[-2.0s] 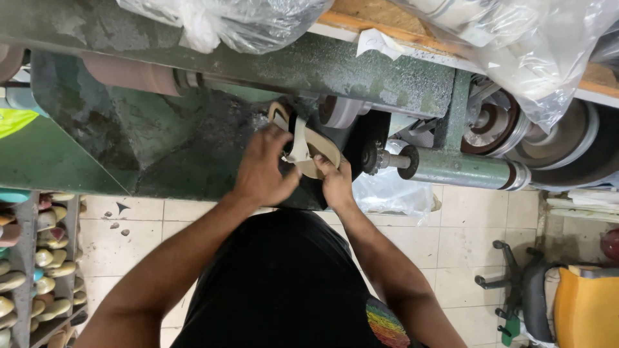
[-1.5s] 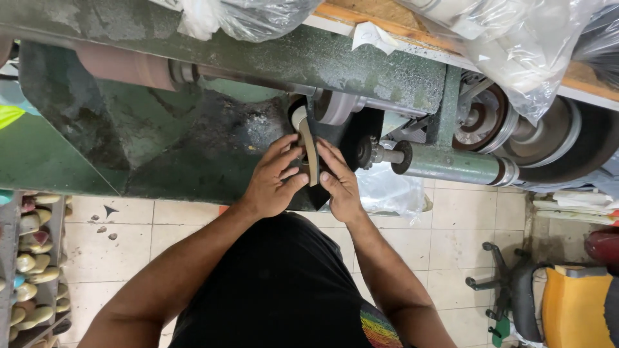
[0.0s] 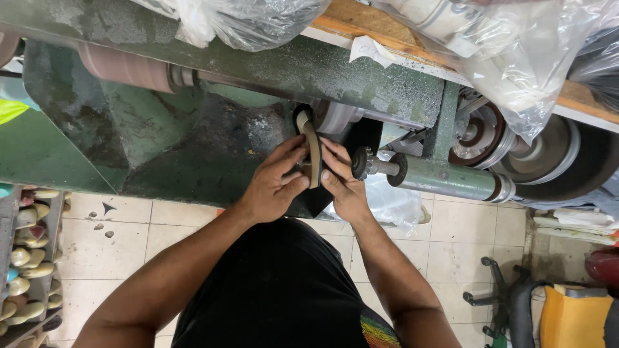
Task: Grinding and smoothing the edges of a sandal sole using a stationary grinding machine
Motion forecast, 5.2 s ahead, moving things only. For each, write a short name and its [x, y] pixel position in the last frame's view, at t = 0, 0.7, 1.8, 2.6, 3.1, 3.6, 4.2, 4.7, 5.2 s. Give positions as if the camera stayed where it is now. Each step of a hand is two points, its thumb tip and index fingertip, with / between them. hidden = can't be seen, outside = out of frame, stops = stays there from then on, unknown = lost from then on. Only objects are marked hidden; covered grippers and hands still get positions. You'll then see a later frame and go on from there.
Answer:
left hand: [308, 179]/[306, 145] [306, 167]/[304, 136] [303, 162]/[299, 133] [305, 187]/[304, 156] [306, 188]/[306, 155] [307, 181]/[307, 149] [303, 165]/[302, 135] [302, 162]/[300, 134] [303, 174]/[303, 141]
right hand: [321, 172]/[322, 145] [318, 163]/[319, 138] [316, 155]/[316, 134] [317, 181]/[318, 154] [320, 180]/[319, 155] [319, 174]/[319, 148] [315, 160]/[316, 136] [313, 158]/[315, 136] [314, 168]/[319, 141]

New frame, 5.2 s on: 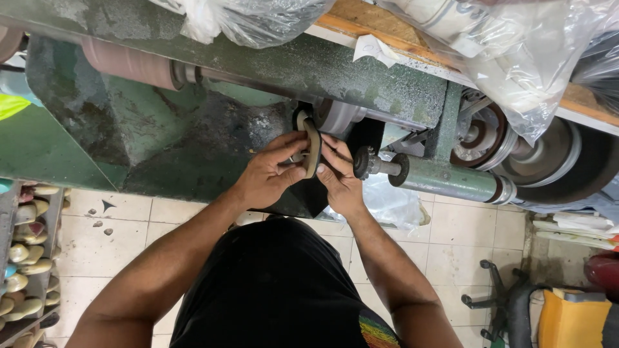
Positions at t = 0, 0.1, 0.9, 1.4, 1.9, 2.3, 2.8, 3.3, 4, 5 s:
tan sandal with black sole and straps: [311, 143] [311, 143] [310, 149] [312, 156] [312, 158] [311, 159] [310, 170] [312, 168] [313, 172] [320, 193]
left hand: [304, 172]/[305, 139] [303, 168]/[303, 137] [306, 152]/[302, 131] [307, 159]/[304, 137] [310, 158]/[304, 135] [310, 145]/[305, 132] [311, 170]/[306, 144] [318, 176]/[307, 133] [317, 172]/[306, 134] [316, 151]/[313, 135]
right hand: [316, 166]/[321, 139] [316, 164]/[320, 138] [317, 149]/[318, 132] [320, 158]/[318, 139] [323, 156]/[322, 138] [323, 146]/[319, 134] [304, 194]/[316, 145] [306, 188]/[320, 142] [310, 185]/[321, 144] [332, 165]/[322, 143]

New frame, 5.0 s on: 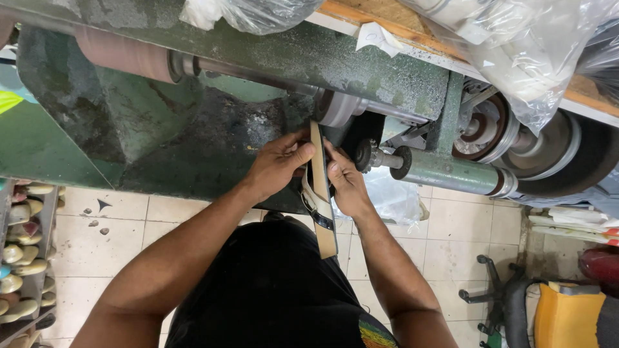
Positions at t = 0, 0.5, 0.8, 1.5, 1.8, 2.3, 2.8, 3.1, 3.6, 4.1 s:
tan sandal with black sole and straps: [320, 189] [317, 184] [317, 187] [317, 190] [316, 184] [311, 196] [299, 207] [296, 208] [307, 198] [307, 191]
left hand: [317, 146]/[313, 130] [313, 124]/[311, 127] [315, 131]/[310, 130] [314, 131]/[313, 130] [312, 117]/[310, 128] [308, 132]/[306, 136] [304, 199]/[297, 166] [300, 194]/[297, 161] [309, 197]/[303, 157] [308, 182]/[302, 145]
right hand: [332, 160]/[322, 138] [323, 142]/[314, 131] [327, 153]/[320, 138] [325, 153]/[316, 137] [322, 139]/[306, 138] [323, 155]/[312, 148] [312, 177]/[313, 150] [313, 178]/[314, 149] [324, 176]/[328, 142] [325, 162]/[325, 131]

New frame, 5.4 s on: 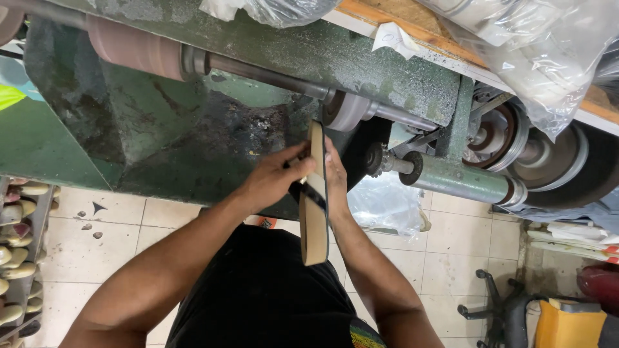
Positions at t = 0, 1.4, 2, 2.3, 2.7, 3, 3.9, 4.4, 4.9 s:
tan sandal with black sole and straps: [314, 191] [319, 167] [300, 208] [307, 200] [315, 193] [316, 182] [315, 161] [313, 151] [302, 173]
left hand: [313, 153]/[306, 141] [318, 121]/[315, 122] [315, 193]/[299, 165] [318, 184]/[309, 164] [323, 168]/[316, 154] [319, 152]/[316, 143] [314, 126]/[315, 123] [313, 109]/[309, 120] [305, 139]/[303, 136]
right hand: [328, 149]/[322, 133] [324, 130]/[315, 126] [310, 173]/[312, 157] [316, 163]/[316, 146] [322, 151]/[322, 134] [319, 143]/[320, 129] [327, 130]/[311, 135] [318, 131]/[307, 135] [310, 235]/[316, 161]

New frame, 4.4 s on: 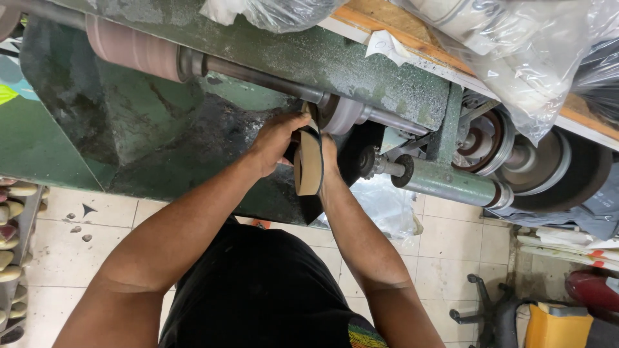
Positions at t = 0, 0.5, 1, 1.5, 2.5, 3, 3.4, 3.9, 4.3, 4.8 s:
tan sandal with black sole and straps: [309, 152] [298, 173] [307, 170] [309, 156] [309, 143] [308, 138] [301, 141] [301, 163] [303, 161] [305, 157]
left hand: [309, 110]/[305, 121] [301, 139]/[299, 137] [308, 132]/[308, 133] [309, 119]/[306, 129] [308, 103]/[307, 116] [308, 99]/[303, 111] [302, 103]/[297, 113] [303, 119]/[304, 131] [307, 118]/[309, 129] [309, 114]/[307, 123]
right hand: [313, 133]/[302, 136] [304, 233]/[311, 161] [304, 234]/[322, 158] [311, 201]/[324, 143] [314, 171]/[322, 129] [316, 161]/[320, 130] [307, 172]/[316, 133] [294, 220]/[316, 153] [299, 215]/[317, 150] [302, 207]/[319, 148]

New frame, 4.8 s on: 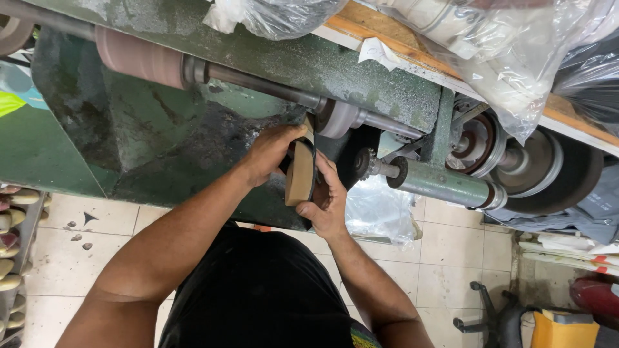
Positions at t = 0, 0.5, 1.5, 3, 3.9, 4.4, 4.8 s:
tan sandal with black sole and straps: [302, 162] [304, 155] [304, 143] [292, 143] [308, 140] [305, 134] [307, 142]
left hand: [305, 121]/[304, 130] [307, 114]/[304, 121] [299, 104]/[296, 116] [280, 113]/[269, 112] [301, 153]/[303, 139] [302, 142]/[305, 129] [299, 156]/[302, 139]
right hand: [299, 211]/[316, 154] [304, 196]/[318, 146] [314, 168]/[317, 134] [299, 160]/[300, 134] [315, 168]/[320, 139] [311, 159]/[317, 135] [315, 171]/[320, 141]

